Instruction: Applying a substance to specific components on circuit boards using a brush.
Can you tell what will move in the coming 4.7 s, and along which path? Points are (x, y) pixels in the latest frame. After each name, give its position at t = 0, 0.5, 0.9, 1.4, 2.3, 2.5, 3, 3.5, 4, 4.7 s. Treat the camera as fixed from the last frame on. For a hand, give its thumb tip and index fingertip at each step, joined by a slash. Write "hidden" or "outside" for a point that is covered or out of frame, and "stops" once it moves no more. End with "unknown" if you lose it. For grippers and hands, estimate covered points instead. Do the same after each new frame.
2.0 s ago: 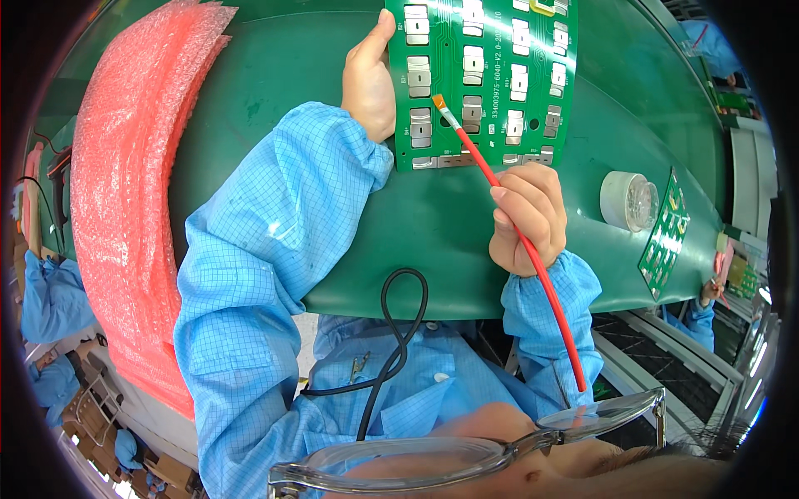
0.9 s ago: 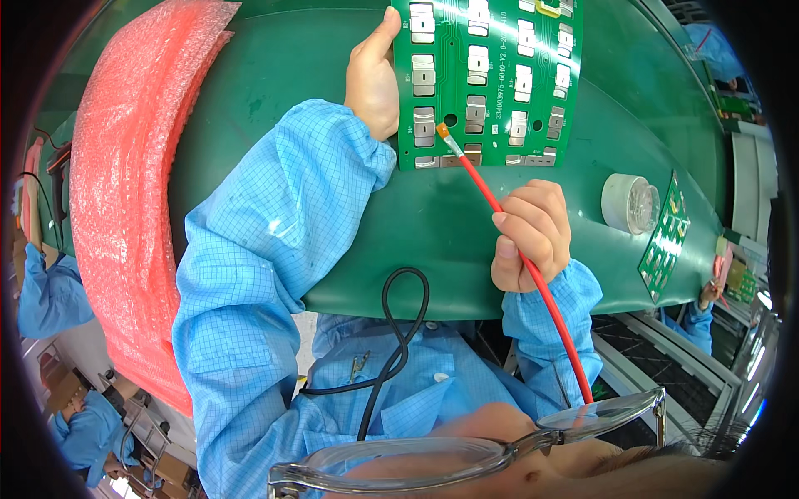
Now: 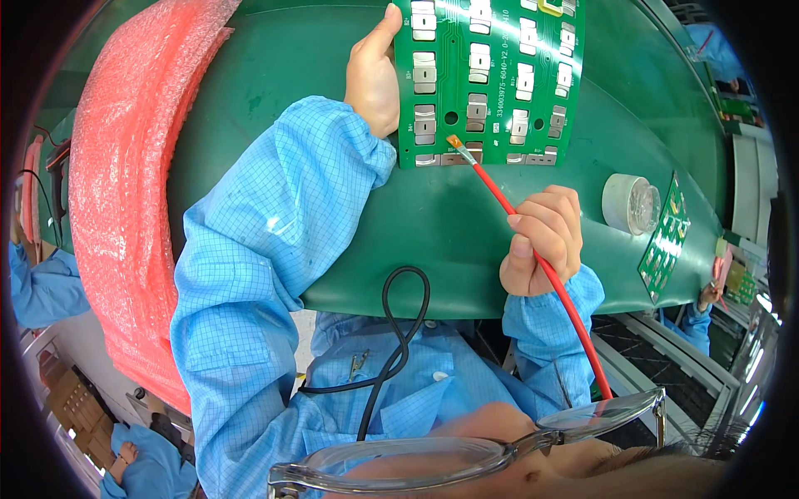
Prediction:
green circuit board with metal clips: (492, 59) (492, 60) (493, 60) (514, 101) (488, 142) (483, 138) stops
red-handled brush: (547, 267) (549, 273) (588, 262) (690, 307) (700, 291) (701, 297) (699, 299) (698, 295) (691, 300) (690, 300)
right hand: (503, 229)/(512, 217) (515, 238)/(519, 224) (579, 261)/(577, 229) (697, 298)/(691, 283) (697, 268)/(687, 260) (698, 274)/(689, 266) (697, 272)/(687, 263) (696, 272)/(689, 262) (683, 274)/(682, 264) (680, 273)/(678, 264)

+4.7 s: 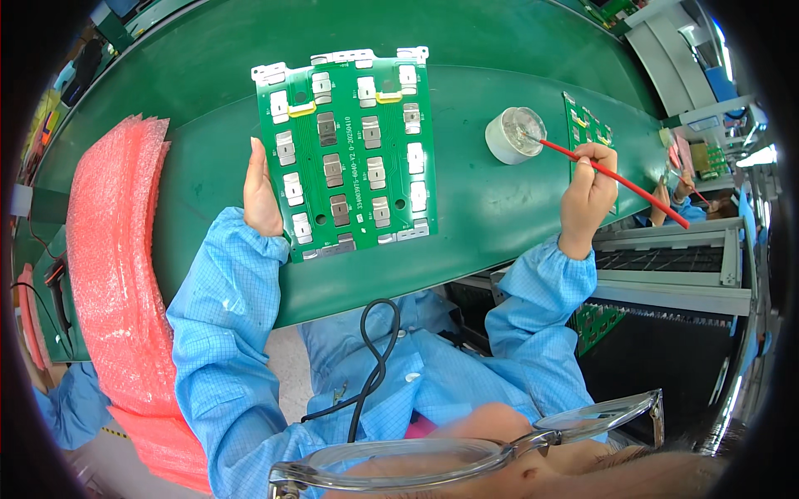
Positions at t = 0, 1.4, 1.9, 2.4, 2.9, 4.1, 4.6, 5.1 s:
green circuit board with metal clips: (350, 151) (348, 149) (342, 142) (341, 136) (340, 136) (340, 135) stops
red-handled brush: (612, 175) (618, 169) (527, 122) (462, 176) (455, 169) (459, 167) (463, 155) (467, 155)
right hand: (584, 158)/(578, 152) (600, 148)/(589, 147) (480, 94)/(479, 81) (431, 175)/(435, 148) (425, 165)/(431, 142) (436, 163)/(435, 141) (451, 153)/(444, 135) (451, 151)/(445, 134)

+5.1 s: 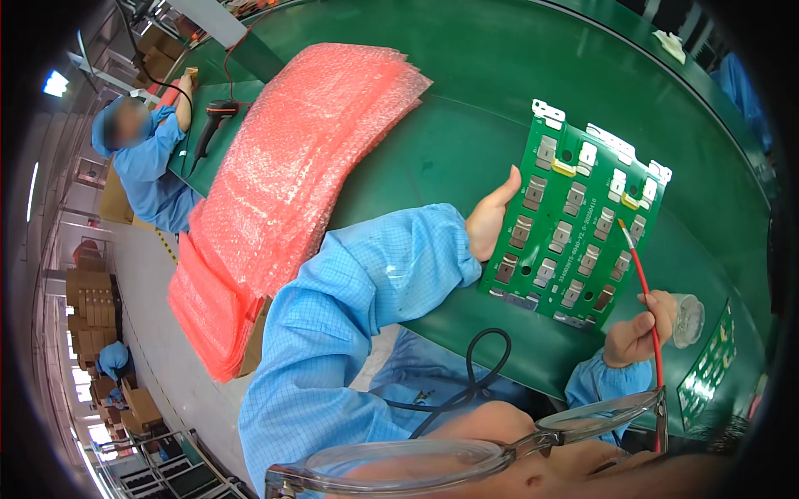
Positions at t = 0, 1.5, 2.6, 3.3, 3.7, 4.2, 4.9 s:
red-handled brush: (654, 327) (646, 347) (647, 347) (637, 349) (638, 361) (635, 354) (632, 363)
right hand: (649, 316)/(652, 297) (637, 311)/(641, 297) (639, 307)/(643, 297) (627, 313)/(634, 300) (626, 324)/(635, 309) (622, 309)/(631, 301) (616, 328)/(625, 312)

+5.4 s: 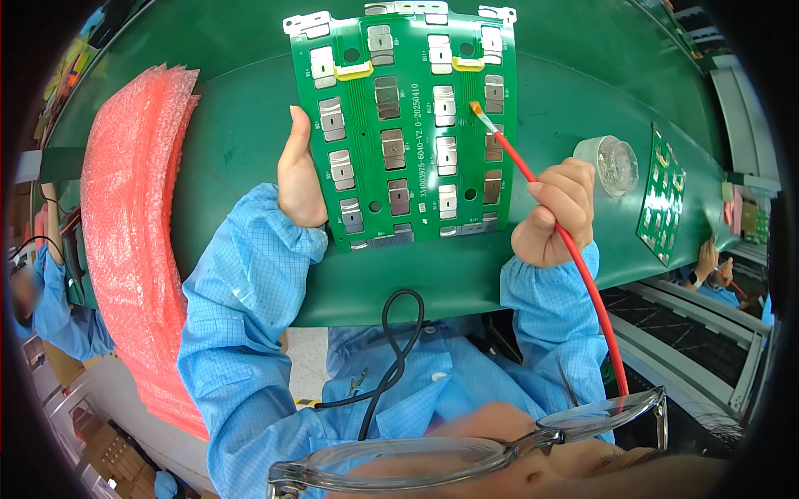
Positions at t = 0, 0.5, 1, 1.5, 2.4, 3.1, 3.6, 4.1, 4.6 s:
green circuit board with metal clips: (411, 124) (411, 124) (411, 123) (391, 62) stops
red-handled brush: (573, 249) (575, 262) (584, 265) (556, 186) (538, 195) (553, 209) (545, 191) (551, 206) (557, 216)
left hand: (293, 108)/(363, 93) (293, 107)/(366, 94) (290, 107)/(363, 93) (288, 49)/(341, 40) (283, 51)/(340, 40) (280, 53)/(343, 39) (279, 54)/(344, 37) (283, 53)/(340, 40) (280, 53)/(334, 39)
right hand: (537, 211)/(537, 185) (532, 221)/(532, 198) (549, 242)/(544, 212) (525, 155)/(529, 134) (485, 148)/(497, 141) (522, 175)/(524, 155) (506, 152)/(511, 135) (504, 162)/(508, 149) (507, 171)/(510, 161)

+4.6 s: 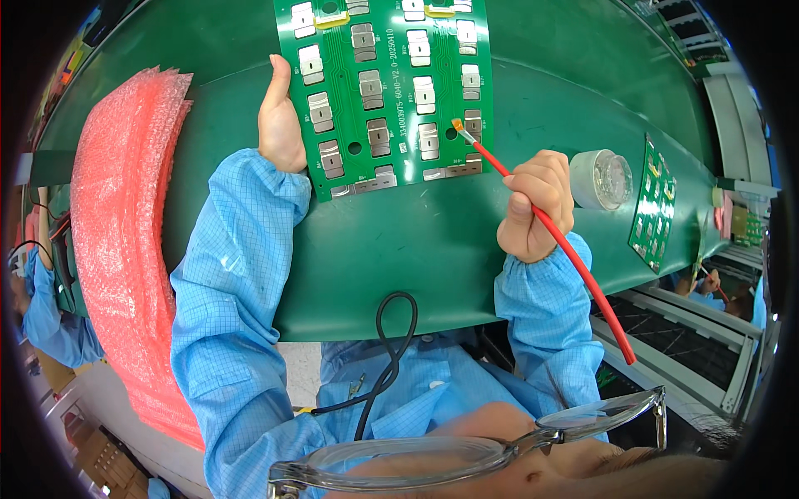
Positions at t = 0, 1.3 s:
red-handled brush: (558, 236) (543, 226)
right hand: (510, 190)/(512, 179) (491, 188)/(500, 174)

